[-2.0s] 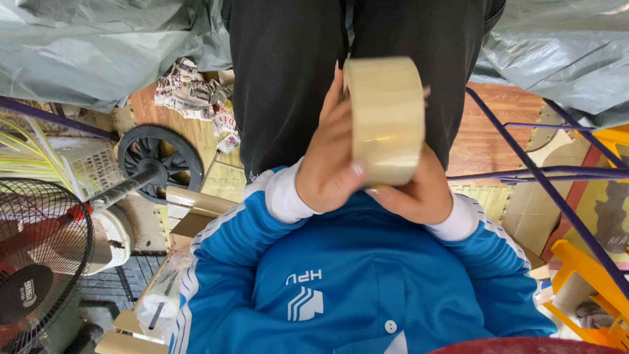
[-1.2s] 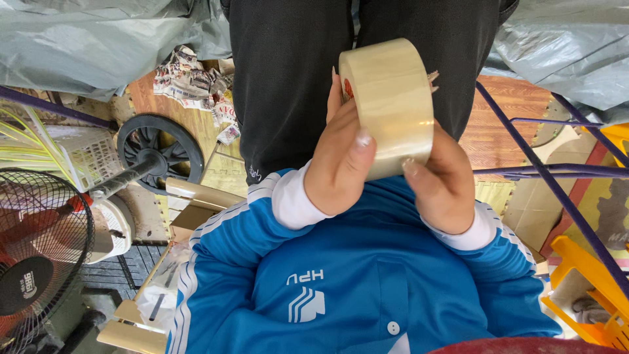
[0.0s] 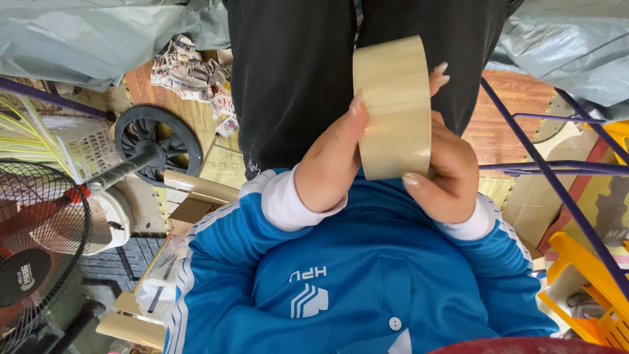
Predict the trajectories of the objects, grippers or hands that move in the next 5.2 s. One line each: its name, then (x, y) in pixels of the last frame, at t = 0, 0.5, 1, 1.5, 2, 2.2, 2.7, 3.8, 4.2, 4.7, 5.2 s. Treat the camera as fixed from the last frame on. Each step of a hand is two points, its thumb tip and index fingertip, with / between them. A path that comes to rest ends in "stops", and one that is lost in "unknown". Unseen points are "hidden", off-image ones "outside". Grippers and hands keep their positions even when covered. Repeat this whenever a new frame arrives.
roll of clear packing tape: (393, 108) (388, 107) (395, 97) (419, 95) (426, 95) (430, 98) (429, 96) (425, 96) (428, 95) stops
left hand: (359, 103)/(415, 83) (351, 88)/(402, 72) (365, 77)/(407, 66) (411, 98)/(423, 77) (430, 103)/(434, 83) (435, 108)/(435, 88) (437, 112)/(431, 92) (430, 106)/(429, 85) (432, 103)/(431, 84) (432, 108)/(431, 90) (441, 113)/(432, 92)
right hand: (408, 177)/(395, 139) (394, 163)/(386, 131) (412, 141)/(399, 109) (451, 128)/(426, 96) (461, 136)/(436, 95) (467, 135)/(441, 98) (461, 137)/(438, 106) (461, 133)/(435, 98) (468, 130)/(437, 97) (466, 135)/(436, 96) (475, 139)/(457, 107)

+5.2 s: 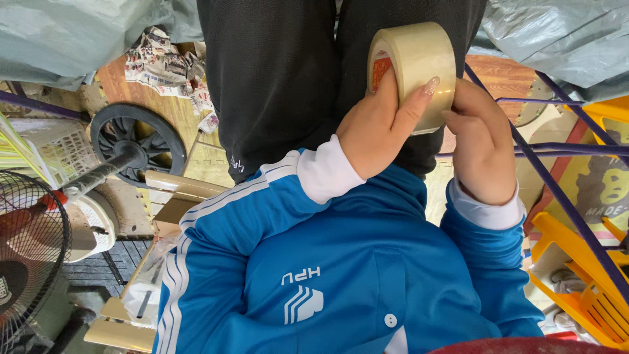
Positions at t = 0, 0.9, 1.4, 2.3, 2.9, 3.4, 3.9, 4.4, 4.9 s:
roll of clear packing tape: (412, 78) (416, 80) (415, 77) (408, 74) (397, 68) (399, 46) (395, 41) (415, 37) (434, 37)
left hand: (423, 92)/(415, 73) (430, 96)/(417, 79) (429, 90)/(417, 72) (417, 80)/(413, 68) (399, 55)/(395, 38) (405, 2)/(403, 14) outside/(415, 11) (411, 101)/(412, 32) (424, 91)/(426, 15)
right hand: (459, 119)/(440, 86) (460, 123)/(433, 85) (453, 121)/(431, 80) (453, 112)/(425, 77) (424, 111)/(430, 73) (423, 65)/(442, 51) (435, 64)/(437, 54) (448, 68)/(459, 64) (427, 99)/(445, 99)

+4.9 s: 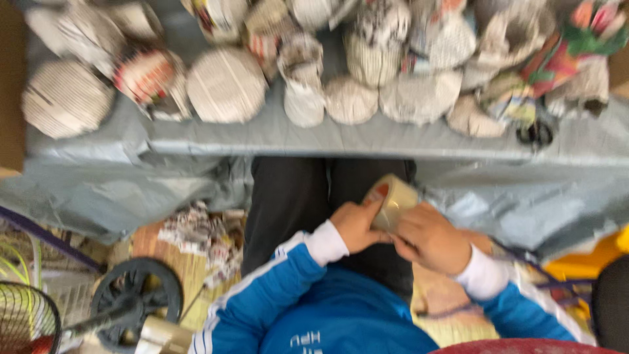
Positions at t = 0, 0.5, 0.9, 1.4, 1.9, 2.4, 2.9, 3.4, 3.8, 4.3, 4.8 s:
roll of clear packing tape: (390, 203) (387, 193) (383, 196) (380, 203) (361, 209) (356, 209) (356, 213) (361, 214) (371, 215) (370, 217) (370, 208)
black-handled scissors: (534, 132) (534, 132) (534, 132) (534, 132) (534, 132) (534, 132) (532, 141) (532, 177) (489, 241) (440, 220) (424, 208)
left hand: (394, 239)/(384, 192) (396, 225)/(379, 189) (395, 225)/(373, 179) (392, 224)/(369, 181) (366, 207)/(364, 199) (354, 206)/(353, 193) (358, 201)/(357, 193) (365, 192)/(367, 189) (377, 200)/(376, 191) stops
right hand: (395, 241)/(407, 239) (394, 210)/(402, 209) (406, 199)/(407, 189) (401, 204)/(399, 200) (382, 221)/(376, 206) (535, 128)/(565, 106) (523, 149)/(545, 146) (523, 200)/(537, 198) (498, 260)/(499, 233) (463, 258)/(458, 213) (442, 240)/(440, 198)

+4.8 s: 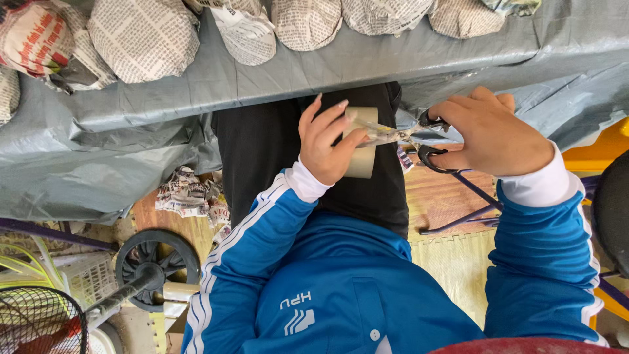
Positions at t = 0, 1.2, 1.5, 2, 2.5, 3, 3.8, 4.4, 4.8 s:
roll of clear packing tape: (359, 143) (358, 145) (327, 192) stops
black-handled scissors: (413, 138) (565, 71) (546, 48) (530, 27) stops
small piece of clear tape: (362, 132) (356, 109) (336, 126) (339, 110) (335, 121) (331, 100) (415, 6) (354, 11) (323, 14)
small newspaper-wrapped cup: (247, 35) (247, 35) (247, 35) (247, 35) (247, 35) (247, 35) (274, 46) (265, 38) (267, 37)
left hand: (365, 137)/(363, 129) (362, 144)/(349, 114) (337, 157)/(328, 126) (333, 145)/(332, 116) (329, 146)/(331, 114) (322, 142)/(306, 91) (269, 59)/(283, 29) (281, 65)/(256, 0) (285, 39)/outside
right hand: (437, 165)/(432, 119) (545, 99)/(563, 87) (543, 64)/(561, 65) (554, 42)/(558, 39) (345, 120)/(346, 109) (351, 105)/(352, 101) (364, 90)/(428, 15) (278, 64)/outside (318, 49)/outside

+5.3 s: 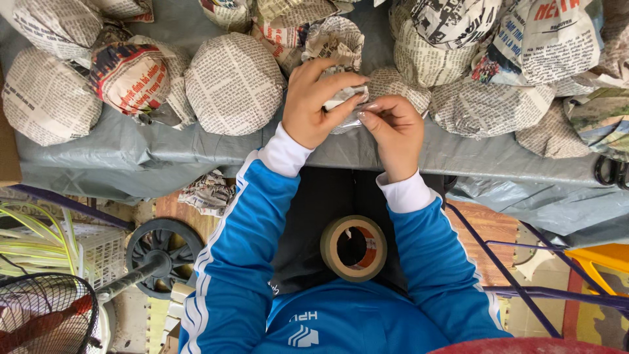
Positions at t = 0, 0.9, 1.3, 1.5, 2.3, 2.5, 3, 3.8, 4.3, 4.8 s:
left hand: (357, 100)/(359, 79) (358, 109)/(360, 84) (359, 108)/(360, 83) (359, 108)/(360, 83) (355, 111)/(353, 84) (353, 108)/(350, 72) (348, 108)/(344, 71) (324, 106)/(311, 55) (335, 104)/(333, 74) (323, 136)/(315, 96)
right hand: (363, 115)/(371, 107) (343, 124)/(364, 110) (344, 125)/(380, 96) (351, 141)/(402, 102) (330, 139)/(362, 104) (325, 144)/(358, 108) (318, 147)/(347, 113) (361, 152)/(391, 107) (323, 139)/(359, 95) (341, 128)/(374, 83)

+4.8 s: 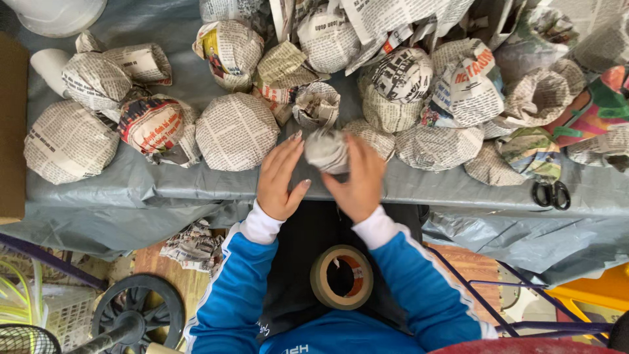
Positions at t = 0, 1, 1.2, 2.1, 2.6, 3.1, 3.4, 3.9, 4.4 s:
small newspaper-wrapped cup: (327, 150) (319, 98) (316, 98) (313, 89) stops
crumpled newspaper sheet: (398, 15) (398, 15) (398, 15) (398, 15) outside outside (534, 109) (478, 160) (460, 145)
left hand: (309, 177)/(301, 143) (320, 174)/(315, 147) (319, 175)/(314, 148) (315, 176)/(311, 155) (316, 180)/(314, 159) (315, 181)/(315, 161) (316, 179)/(304, 142) (364, 169)/(361, 158) (311, 166)/(316, 170)
right hand: (324, 172)/(350, 133) (324, 111)/(313, 83) (315, 105)/(308, 81) (404, 54)/(409, 14) (404, 56)/(430, 22) (500, 32)/(496, 19) (553, 155)/(533, 122) (534, 172)/(513, 148) (491, 191)/(487, 184)

